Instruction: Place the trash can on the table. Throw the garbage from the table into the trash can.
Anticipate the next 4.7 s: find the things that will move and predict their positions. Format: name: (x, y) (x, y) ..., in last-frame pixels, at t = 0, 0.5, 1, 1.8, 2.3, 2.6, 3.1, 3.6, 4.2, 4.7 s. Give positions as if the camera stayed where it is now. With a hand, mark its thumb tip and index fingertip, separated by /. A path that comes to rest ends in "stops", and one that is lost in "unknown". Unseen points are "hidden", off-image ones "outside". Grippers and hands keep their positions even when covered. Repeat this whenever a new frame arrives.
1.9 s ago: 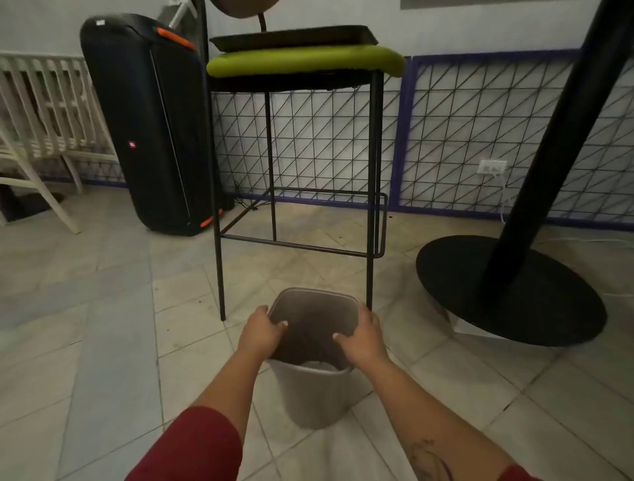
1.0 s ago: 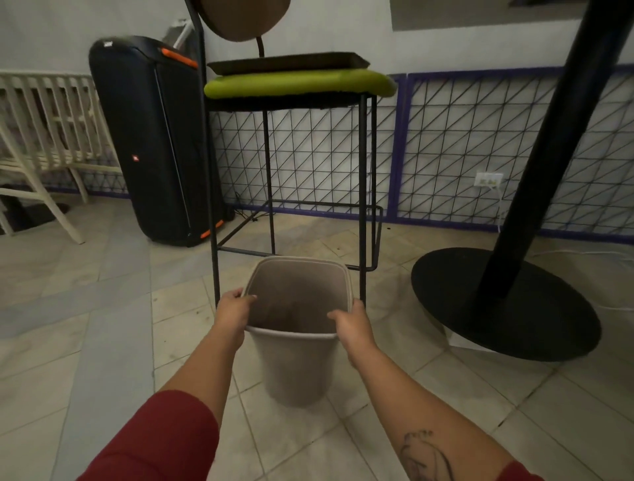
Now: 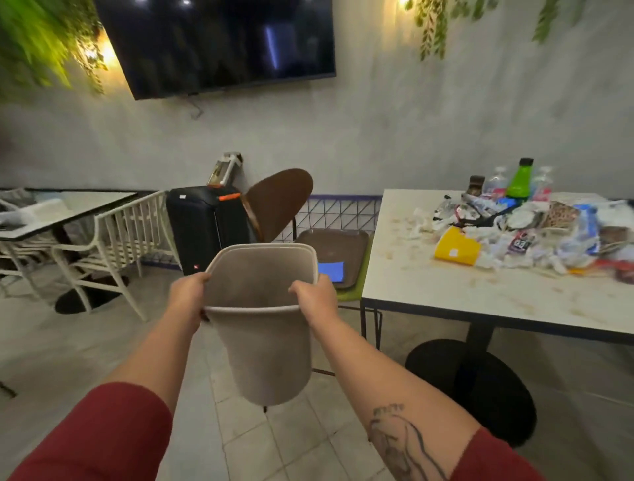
gray plastic trash can: (265, 322) (322, 240) (419, 215) (432, 220) (431, 221) (428, 210) stops
yellow paper cup: (457, 247) (457, 247) (457, 247) (457, 247) (457, 247) (457, 247) (457, 247) (457, 247) (457, 247) (444, 240)
left hand: (211, 272)/(211, 273) (265, 165)/(268, 173) (371, 141)/(366, 151) (389, 159)/(379, 165) (387, 146)/(384, 166) (392, 140)/(377, 147) (529, 97)/(530, 92) (585, 184)/(584, 178) (507, 229)/(494, 212) (483, 247)/(449, 217)
right hand: (292, 284)/(302, 279) (356, 174)/(369, 186) (472, 150)/(479, 160) (480, 167)/(486, 172) (481, 167)/(480, 176) (484, 152)/(488, 169) (584, 127)/(583, 138) (620, 194)/(618, 195) (550, 222)/(546, 217) (536, 220)/(526, 209)

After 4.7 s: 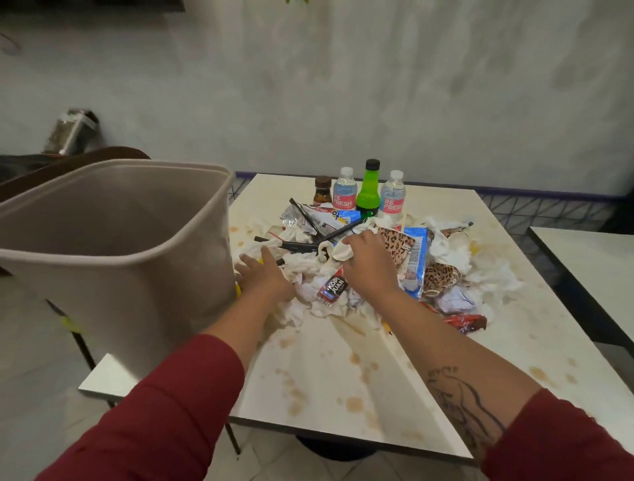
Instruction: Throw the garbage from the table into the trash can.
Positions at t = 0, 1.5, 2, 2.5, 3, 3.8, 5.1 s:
yellow paper cup: (242, 282) (300, 198) (36, 136) hidden hidden hidden hidden
leopard-print paper cup: (343, 250) (349, 134) (179, 45) (147, 223) hidden hidden hidden
small dark candy wrapper: (334, 287) (334, 287) (334, 287) (334, 287) (334, 287) (334, 287) (348, 258)
left hand: (293, 289)/(260, 245) (349, 159)/(300, 114) (166, 108)/(141, 35) (118, 215)/(122, 195) (181, 99)/(183, 108) (385, 243)/(384, 244) (335, 260)/(339, 252)
right hand: (352, 258)/(347, 239) (355, 147)/(360, 109) (176, 65)/(191, 10) (128, 177)/(148, 157) (228, 126)/(231, 127) (425, 250)/(422, 247) (391, 287)/(387, 264)

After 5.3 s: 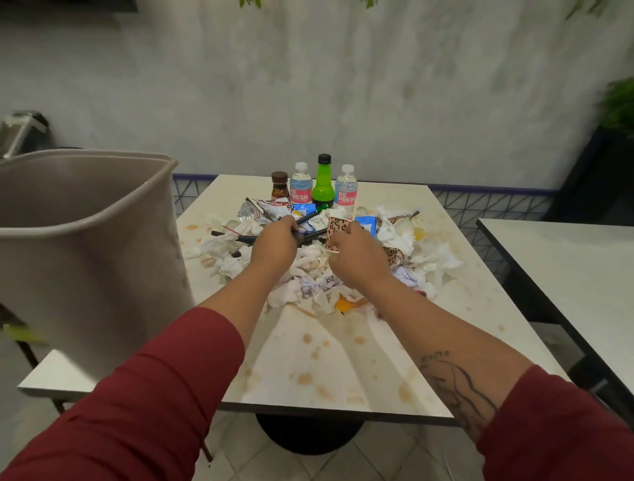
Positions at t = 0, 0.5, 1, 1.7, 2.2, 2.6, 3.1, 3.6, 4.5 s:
small dark candy wrapper: (298, 234) (246, 107) (39, 110) hidden hidden hidden hidden hidden hidden
crumpled white tissue: (283, 295) (283, 295) (283, 295) (283, 295) (283, 295) (283, 295) (261, 302) (262, 296) (273, 274)
left hand: (286, 233)/(293, 226) (237, 110)/(240, 105) (45, 118)/(55, 117) (86, 104)/(112, 104) (260, 139)/(272, 134) (269, 254)/(264, 244) (264, 309)/(251, 282) (259, 291)/(251, 282) (263, 277)/(269, 287)
right hand: (336, 251)/(332, 239) (260, 126)/(264, 124) (80, 134)/(72, 135) (122, 114)/(116, 115) (288, 169)/(287, 167) (304, 253)/(300, 245) (286, 291)/(284, 278) (297, 288)/(286, 277) (315, 263)/(307, 271)

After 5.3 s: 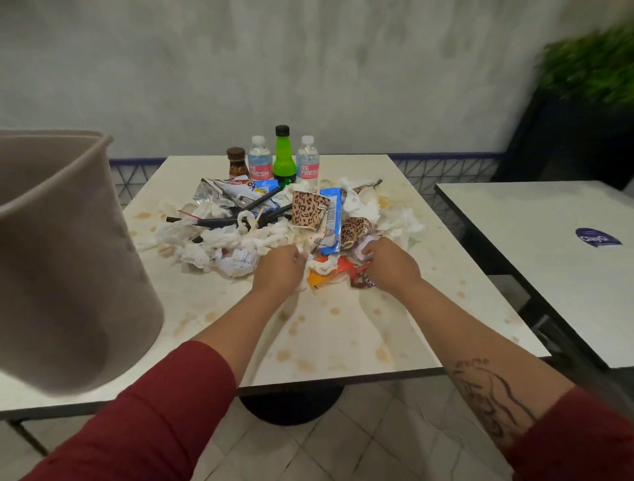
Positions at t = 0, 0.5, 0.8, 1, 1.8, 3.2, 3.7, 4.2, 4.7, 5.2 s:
red snack wrapper: (363, 277) (356, 274) (334, 250) (287, 233) hidden hidden hidden hidden hidden hidden
crumpled white tissue: (300, 254) (302, 256) (291, 245) (267, 213) hidden hidden hidden hidden hidden hidden
orange wrapper bunched with tissues: (327, 273) (327, 273) (327, 273) (327, 273) (327, 273) (327, 273) (327, 273) (315, 273) (313, 277) (310, 276)
left hand: (302, 249)/(295, 263) (304, 252)/(298, 265) (293, 239)/(286, 251) (274, 200)/(266, 225) outside (223, 114)/(222, 114) (281, 240)/(278, 238) (293, 281)/(298, 261) (299, 257)/(304, 254) (293, 239)/(285, 250)
right hand: (375, 266)/(364, 251) (362, 269)/(358, 262) (344, 246)/(343, 241) (312, 221)/(315, 220) outside (242, 147)/(240, 146) (307, 239)/(301, 237) (322, 271)/(318, 260) (320, 256)/(313, 256) (316, 271)/(314, 262)

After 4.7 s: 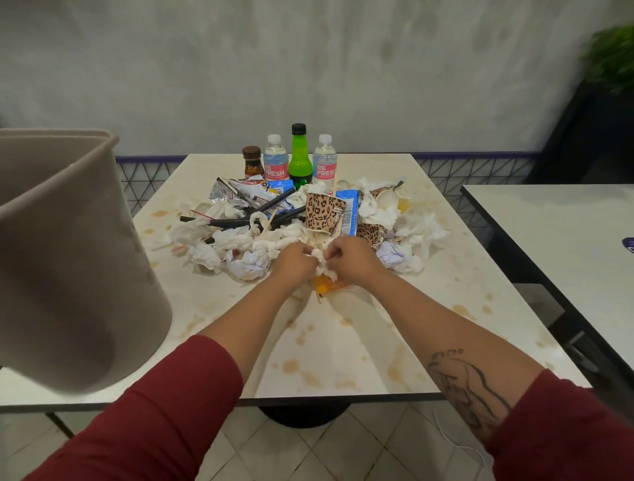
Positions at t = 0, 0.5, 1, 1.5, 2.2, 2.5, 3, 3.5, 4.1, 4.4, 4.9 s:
orange wrapper bunched with tissues: (326, 283) (323, 281) (324, 282) (331, 265) (347, 253) (349, 250) (336, 247) (331, 218) (318, 218) (307, 228) (287, 220)
blue foil wrapper: (348, 214) (348, 214) (348, 214) (348, 214) (348, 214) (348, 214) (338, 212) (324, 240) (329, 249) (351, 234) (351, 234)
left hand: (312, 262)/(317, 259) (306, 243)/(298, 254) (297, 261)/(292, 257) (323, 253)/(302, 266) (301, 241)/(315, 247) (312, 228)/(311, 240) (317, 245)/(305, 239) (311, 213)/(309, 221) (310, 209)/(306, 216) (282, 204)/(288, 202) (272, 195)/(291, 207)
right hand: (333, 261)/(326, 261) (328, 277)/(327, 267) (340, 278)/(336, 275) (354, 263)/(342, 258) (351, 264)/(358, 258) (360, 258)/(352, 240) (340, 254)/(332, 225) (326, 223)/(328, 219) (317, 225)/(316, 218) (306, 241)/(301, 230) (281, 219)/(289, 219)

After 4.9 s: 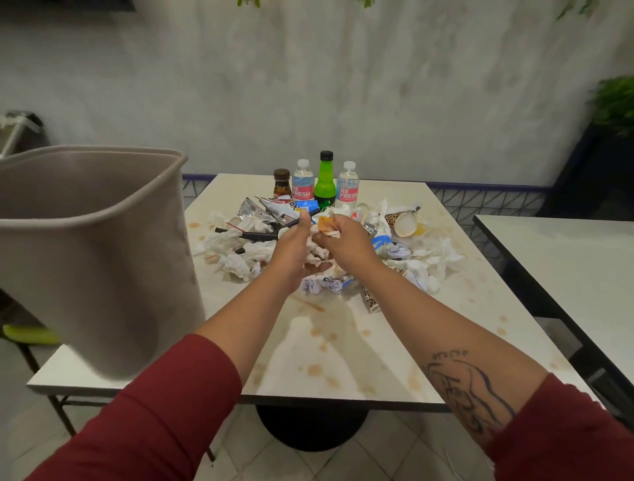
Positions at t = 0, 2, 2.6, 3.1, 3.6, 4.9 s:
leopard-print paper cup with stirrer: (347, 227) (347, 227) (347, 227) (359, 231) (353, 234) (328, 216)
crushed leopard-print paper cup: (371, 300) (371, 300) (371, 300) (371, 300) (380, 282) (382, 225)
left hand: (307, 212)/(321, 223) (104, 91)/(121, 98) (322, 170)/(325, 178) (357, 237)/(347, 226) (356, 240)/(334, 204) (322, 205)/(315, 197)
right hand: (314, 234)/(320, 234) (128, 107)/(116, 111) (353, 204)/(352, 205) (380, 260)/(390, 249) (370, 290)/(377, 257) (388, 210)/(378, 197)

